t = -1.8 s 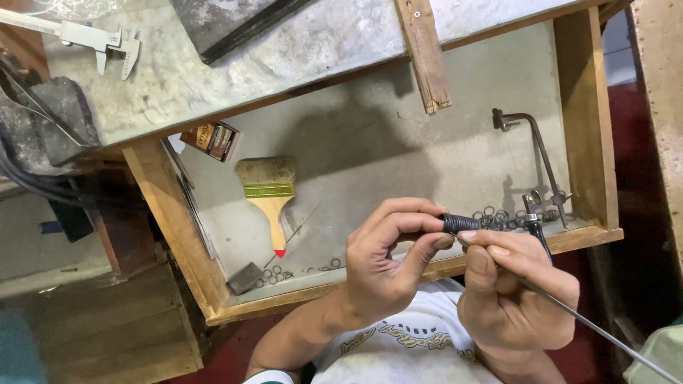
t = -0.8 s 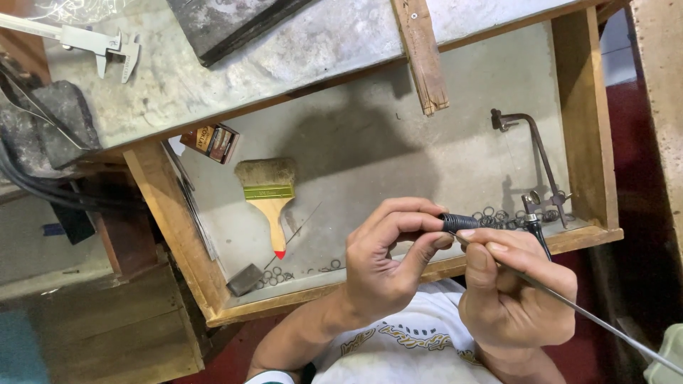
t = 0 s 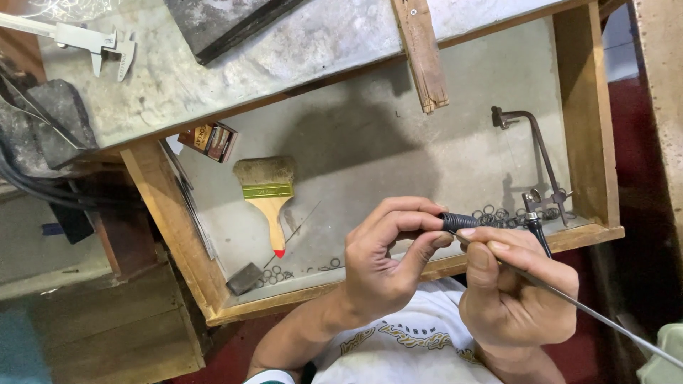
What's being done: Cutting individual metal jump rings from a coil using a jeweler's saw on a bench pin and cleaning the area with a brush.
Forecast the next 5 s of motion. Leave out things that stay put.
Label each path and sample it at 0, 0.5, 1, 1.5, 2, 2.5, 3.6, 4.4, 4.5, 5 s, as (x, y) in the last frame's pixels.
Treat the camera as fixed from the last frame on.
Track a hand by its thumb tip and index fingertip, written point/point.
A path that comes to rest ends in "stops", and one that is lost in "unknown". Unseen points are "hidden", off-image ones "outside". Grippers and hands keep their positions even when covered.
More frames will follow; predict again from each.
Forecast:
dark wire coil: (459, 222) (459, 222) (459, 223) (454, 221) (455, 227) (449, 234) (427, 262) (444, 233) (443, 227) (474, 204)
thin metal file: (569, 300) (569, 300) (565, 306) (564, 305) (554, 122) hidden outside stops
left hand: (442, 234)/(440, 226) (443, 235)/(440, 226) (443, 235)/(441, 227) (438, 231)/(438, 224) (438, 234)/(436, 226) (430, 237)/(430, 229) (412, 249)/(421, 248) (435, 229)/(442, 222) (435, 223)/(440, 215) (344, 51)/(339, 50)
right hand: (483, 245)/(505, 252) (483, 245)/(506, 253) (478, 248)/(500, 254) (466, 244)/(485, 245) (529, 102)/(531, 102) (504, 2)/(528, 11) (417, 275)/(446, 267) (432, 244)/(467, 232) (431, 235)/(463, 225) (478, 219)/(498, 205)

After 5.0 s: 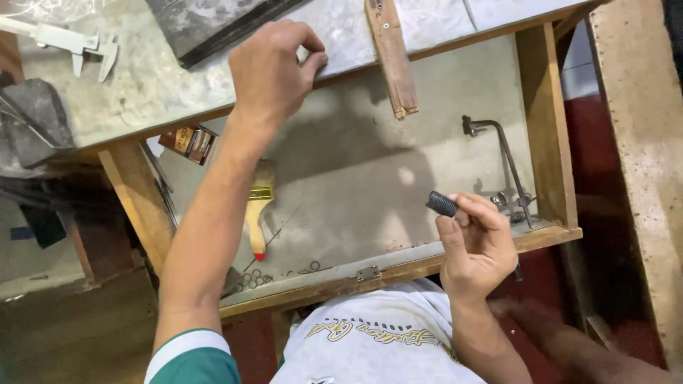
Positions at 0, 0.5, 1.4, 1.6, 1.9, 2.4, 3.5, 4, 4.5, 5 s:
dark wire coil: (442, 204) (431, 209) (405, 176) (406, 171) (402, 144) (402, 134) stops
jeweler's saw: (513, 176) (513, 176) (548, 142) (526, 127) (485, 94) (501, 74) (526, 81) (526, 82) (522, 82) (507, 75)
left hand: (322, 59)/(317, 58) (421, 190)/(417, 194) (398, 176)/(405, 163) (398, 169)/(402, 156) (394, 143)/(397, 133) (395, 130)/(396, 119) (398, 128)/(400, 120) (398, 127)/(399, 119) (397, 127)/(394, 117) (398, 129)/(400, 114)
right hand: (446, 218)/(464, 204) (439, 211)/(440, 196) (484, 212)/(495, 202) (433, 194)/(452, 175) (404, 159)/(421, 147) (406, 145)/(422, 134) (402, 140)/(420, 130) (404, 138)/(421, 129) (407, 139)/(425, 132) (413, 148)/(435, 136)

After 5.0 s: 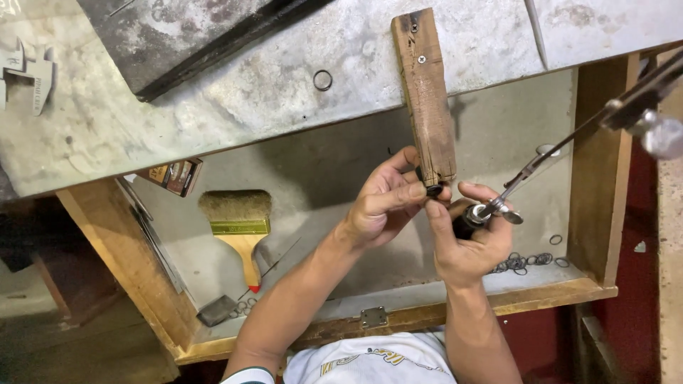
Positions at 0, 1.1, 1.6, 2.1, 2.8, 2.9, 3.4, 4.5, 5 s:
jeweler's saw: (576, 133) (488, 179) (484, 184) (481, 199) (445, 198) (439, 198) (443, 199) (438, 208) (437, 202)
right hand: (439, 201)/(467, 189) (450, 238)/(456, 213) (455, 235)/(458, 211) (446, 237)/(453, 211) (434, 259)/(447, 235) (433, 265)/(444, 240) (439, 273)/(445, 242) (433, 278)/(441, 250) (432, 269)/(445, 241)

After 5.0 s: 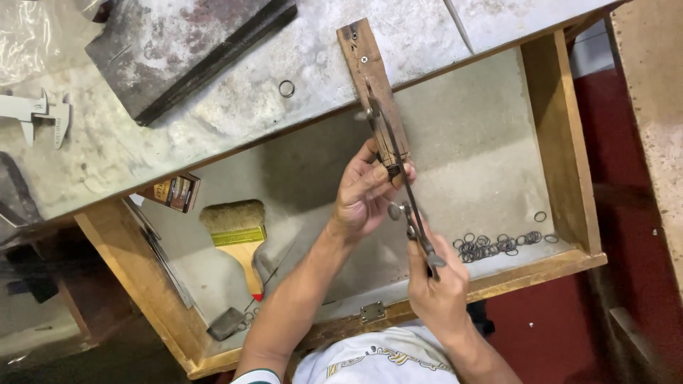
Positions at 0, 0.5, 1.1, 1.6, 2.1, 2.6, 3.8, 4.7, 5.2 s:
jeweler's saw: (406, 183) (395, 159) (405, 191) (408, 196) (400, 178) (391, 153) (391, 154) (398, 169) (407, 201)
right hand: (409, 246)/(418, 218) (404, 233)/(415, 204) (413, 256)/(421, 228) (413, 258)/(421, 229) (407, 242)/(416, 212) (405, 228)/(409, 194) (409, 244)/(414, 212) (406, 243)/(415, 212) (411, 248)/(411, 219)

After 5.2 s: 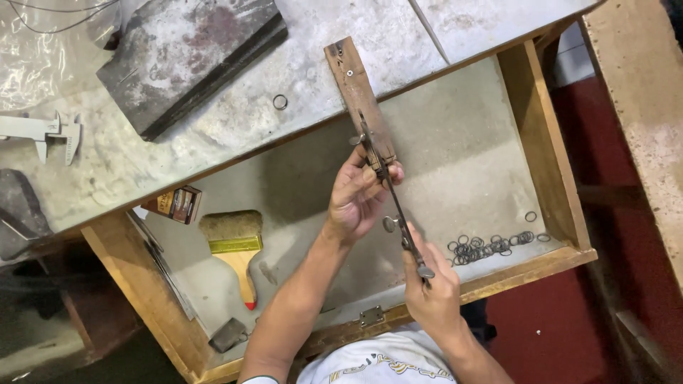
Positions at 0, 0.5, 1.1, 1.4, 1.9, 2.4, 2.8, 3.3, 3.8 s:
jeweler's saw: (396, 199) (386, 176) (388, 172) (381, 155) (386, 170) (397, 192) (409, 221) (438, 240) (466, 254)
small metal jump ring: hidden hidden hidden hidden hidden hidden (388, 215) (385, 246) (389, 265)
left hand: (372, 169)/(375, 146) (373, 169)/(376, 148) (374, 171)/(378, 148) (374, 172)/(377, 148) (372, 170)/(377, 146) (381, 183)/(378, 147) (379, 221)/(366, 172) (377, 257)/(381, 243) (379, 275)/(385, 264)
right hand: (403, 245)/(400, 217) (398, 231)/(397, 202) (400, 240)/(405, 210) (396, 227)/(401, 197) (401, 245)/(406, 215) (406, 254)/(414, 226) (407, 275)/(409, 249) (414, 304)/(415, 279) (414, 313)/(418, 288)

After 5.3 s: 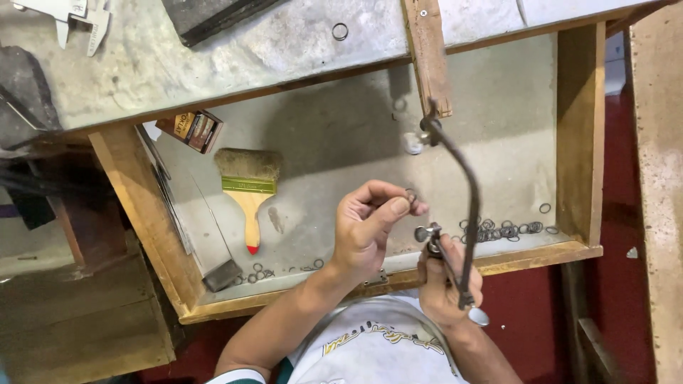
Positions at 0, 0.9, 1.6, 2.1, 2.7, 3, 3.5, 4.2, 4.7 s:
dark wire coil: (430, 128) (430, 128) (434, 129) (436, 193) (452, 241) (452, 245) (452, 246) (448, 245) (445, 245)
jeweler's saw: (472, 213) (539, 195) stops
small metal jump ring: (339, 31) (339, 31) (381, 139) (411, 185) hidden hidden hidden hidden hidden
left hand: (406, 206)/(406, 200) (368, 87)/(352, 56) (382, 147)/(381, 139) (414, 195)/(412, 186) (433, 249)/(434, 242) (432, 254)/(433, 244) (432, 255)/(434, 244) (430, 254)/(431, 242) (427, 252)/(428, 243)
right hand: (437, 259)/(447, 242) (516, 257)/(525, 242) (422, 137)/(445, 127) (442, 198)/(437, 174) (459, 244)/(459, 226) (463, 246)/(459, 230) (461, 246)/(458, 231) (456, 247)/(455, 232) (452, 247)/(452, 232)

